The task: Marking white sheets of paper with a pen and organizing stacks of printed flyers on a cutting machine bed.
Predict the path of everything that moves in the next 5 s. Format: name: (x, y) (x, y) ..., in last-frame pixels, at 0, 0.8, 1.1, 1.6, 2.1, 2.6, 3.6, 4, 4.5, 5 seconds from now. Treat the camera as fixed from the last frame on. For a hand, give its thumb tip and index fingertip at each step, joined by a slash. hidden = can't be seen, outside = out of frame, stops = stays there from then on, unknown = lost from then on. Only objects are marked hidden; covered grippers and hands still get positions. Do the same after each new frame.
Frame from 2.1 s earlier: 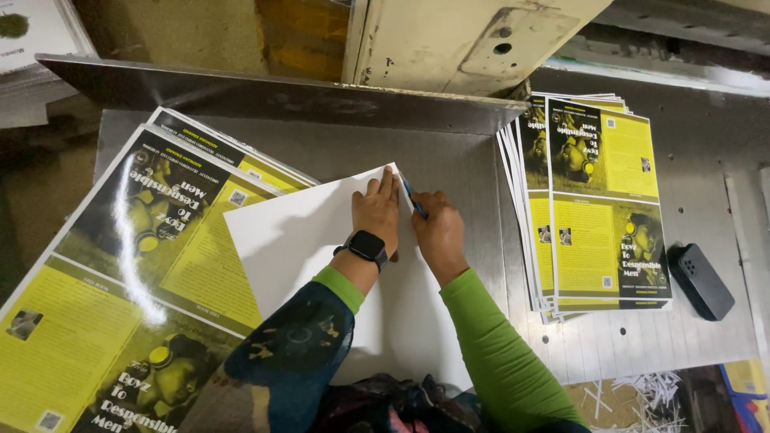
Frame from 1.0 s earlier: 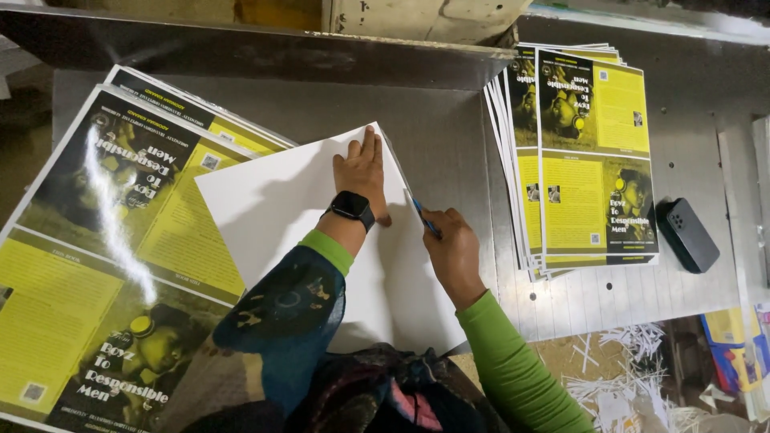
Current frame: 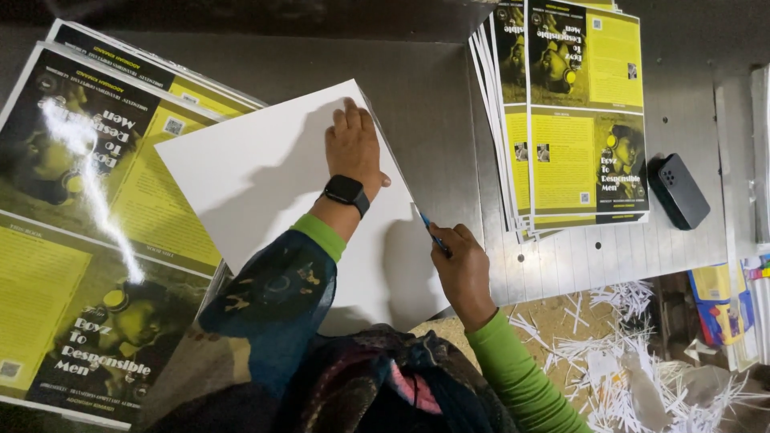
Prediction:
blue pen-style craft knife: (432, 230) (449, 267) (456, 282) (498, 310) (484, 240) (559, 204) (597, 418) (543, 367) (680, 350) (640, 321)
yellow and black printed sheet with white back: (308, 219) (309, 221) (305, 220) (314, 215) (349, 241) (367, 285) (389, 261) (481, 255) (543, 249) (611, 198)
left hand: (385, 183)/(364, 115) (417, 226)/(380, 144) (415, 226)/(378, 143) (335, 120)/(303, 84) (384, 120)/(379, 120) (445, 179)/(434, 179) (495, 133)/(483, 130) (700, 132)/(617, 157) (615, 146)/(660, 43) (253, 241)/(257, 202)
right hand: (437, 244)/(431, 231) (455, 283)/(448, 268) (460, 296)/(455, 284) (498, 326)/(499, 308) (445, 247)/(456, 233) (486, 211)/(502, 193) (561, 396)/(583, 378) (558, 345)/(522, 332) (631, 323)/(635, 323) (628, 295)/(630, 293)

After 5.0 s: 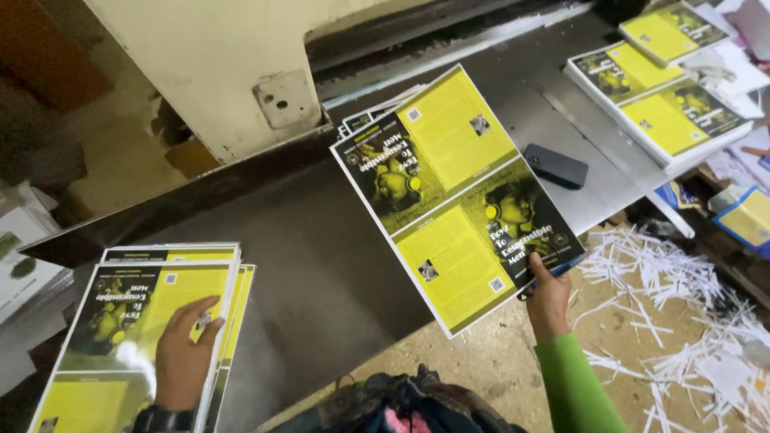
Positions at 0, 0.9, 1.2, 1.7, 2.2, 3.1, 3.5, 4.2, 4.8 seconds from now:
blue pen-style craft knife: (556, 272) (528, 187) (537, 203) (409, 262) (282, 290) (340, 261) (367, 269) (415, 290) (429, 290)
yellow and black printed sheet with white back: (457, 196) (435, 157) stops
yellow and black printed sheet with white back: (130, 378) (139, 375) (140, 371) (122, 377) (160, 379) (234, 307) (256, 295) (300, 291) (311, 279)
left hand: (220, 324)/(218, 299) (225, 383)/(208, 359) (225, 381)/(210, 357) (198, 380)/(196, 372) (249, 392)/(245, 390) outside outside (259, 408)/(257, 405) (238, 392)/(245, 383)
right hand: (533, 256)/(535, 255) (505, 183)/(512, 190) (516, 207)/(525, 209) (387, 275)/(388, 270) (259, 310)/(267, 308) (317, 275)/(328, 269) (339, 277)/(348, 266) (386, 297)/(395, 293) (404, 291)/(409, 285)

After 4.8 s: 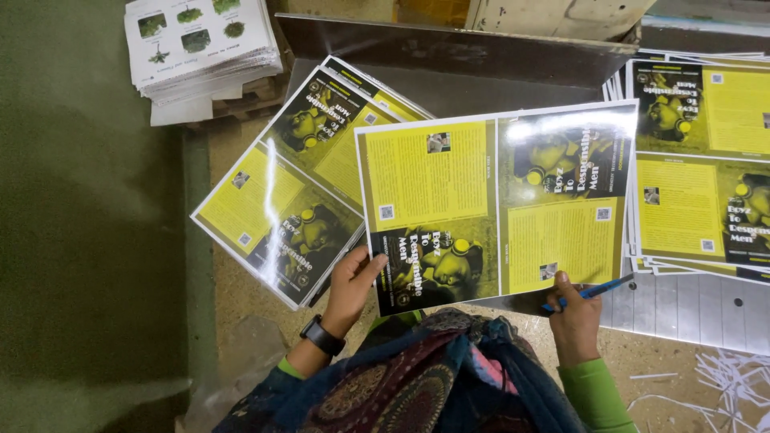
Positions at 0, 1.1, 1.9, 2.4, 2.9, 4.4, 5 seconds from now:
blue pen-style craft knife: (592, 292) (627, 303) (622, 304) (615, 305) (618, 304) (585, 240) (494, 252)
yellow and black printed sheet with white back: (498, 207) (491, 213) (487, 213) (470, 214) (468, 213) (396, 198) (401, 200)
left hand: (376, 258)/(383, 254) (381, 254)/(387, 240) (377, 253)/(384, 238) (357, 252)/(356, 234) (352, 250)/(349, 233) (294, 172)/(323, 176) (281, 194)/(320, 208)
right hand: (561, 273)/(571, 272) (594, 282)/(599, 284) (591, 284)/(596, 283) (582, 285)/(584, 285) (579, 286)/(583, 285) (553, 237)/(547, 221) (523, 262)/(510, 231)

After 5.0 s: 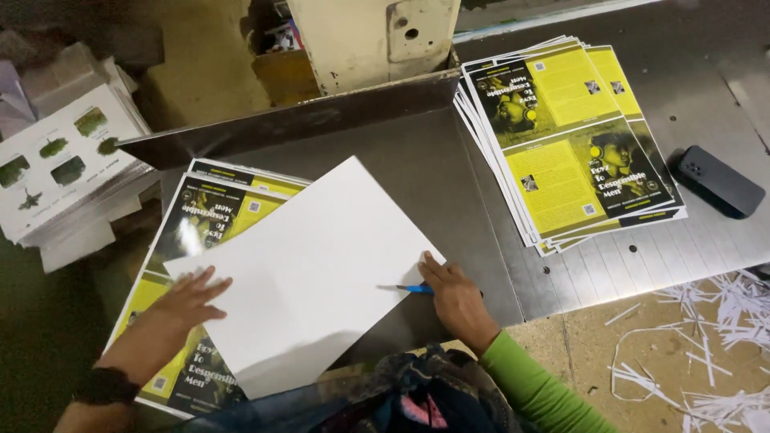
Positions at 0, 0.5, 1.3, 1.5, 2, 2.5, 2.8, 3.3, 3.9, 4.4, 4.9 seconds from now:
blue pen-style craft knife: (416, 289) (460, 265) (405, 182) (405, 182) (405, 183) (418, 208) (428, 223) (444, 253) (463, 286) (472, 308) (493, 296)
yellow and black printed sheet with white back: (307, 277) (327, 266) (317, 272) (319, 274) (321, 275) (317, 273) (314, 270) (309, 266) (306, 265) (304, 263) (320, 272)
left hand: (176, 321)/(224, 318) (387, 228)/(390, 191) (388, 209)/(391, 174) (389, 210)/(392, 175) (390, 210)/(395, 177) (389, 218)/(392, 177) (401, 232)/(391, 177) (415, 236)/(390, 176) (413, 236)/(389, 176) (413, 237)/(388, 174) (376, 189)/(369, 182)
right hand: (446, 287)/(423, 263) (458, 280)/(453, 264) (405, 192)/(400, 177) (406, 191)/(401, 177) (409, 197)/(404, 184) (423, 219)/(417, 207) (435, 237)/(428, 225) (451, 265)/(444, 254) (467, 301)/(461, 287) (485, 327)/(477, 311) (474, 308)/(481, 297)

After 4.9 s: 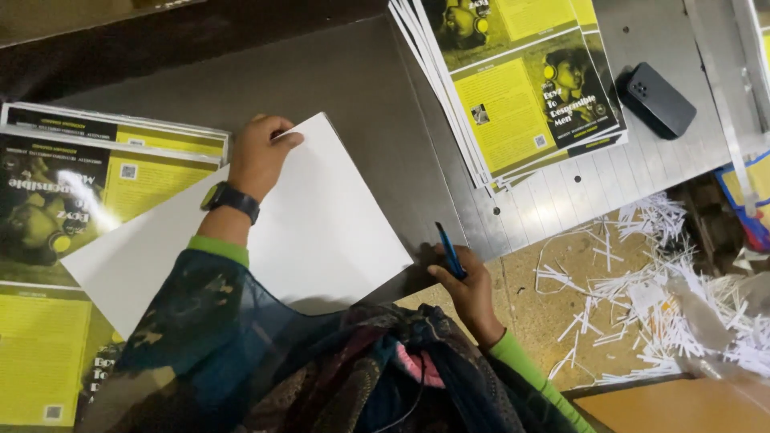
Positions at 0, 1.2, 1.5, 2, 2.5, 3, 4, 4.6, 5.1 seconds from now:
blue pen-style craft knife: (449, 251) (432, 185) (471, 145) (615, 305) (519, 236) (543, 240) (513, 252) (538, 259) (543, 265)
yellow and black printed sheet with white back: (247, 250) (301, 291) (312, 302) (339, 261) (480, 418) (412, 248) (407, 243) (431, 243) (431, 246)
thin trimmed edge strip: hidden (434, 250) (412, 157) hidden hidden hidden hidden hidden hidden
left hand: (302, 138)/(291, 129) (370, 183)/(363, 175) (395, 208)/(393, 203) (314, 131)/(309, 139) unknown
right hand: (430, 267)/(436, 254) (403, 202)/(411, 195) (433, 172)/(443, 161) (605, 309)/(619, 310) (497, 238)/(496, 216) (500, 243)/(510, 246) (485, 254)/(490, 257) (508, 261)/(508, 265) (512, 263)/(515, 269)

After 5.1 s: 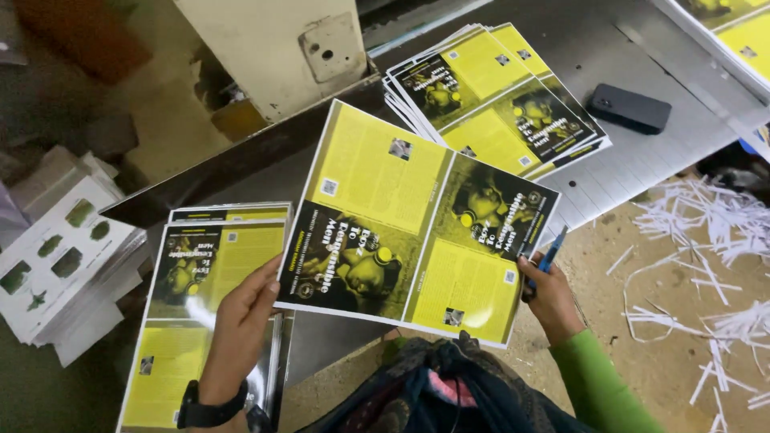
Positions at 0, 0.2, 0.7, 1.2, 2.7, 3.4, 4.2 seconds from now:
blue pen-style craft knife: (549, 256) (545, 255) (548, 236) (546, 246) (555, 245) stops
yellow and black printed sheet with white back: (427, 239) (421, 238) (415, 216) (419, 212) (434, 205) stops
left hand: (278, 286)/(280, 252) (285, 290)/(274, 255) (253, 270)/(246, 249) (339, 280)/(333, 266) (386, 278)/(367, 251) (377, 288)/(365, 258) (377, 289)/(369, 272)
right hand: (520, 260)/(524, 264) (518, 259)/(523, 262) (513, 242)/(519, 240) (509, 245)/(516, 241) (518, 252)/(530, 246) stops

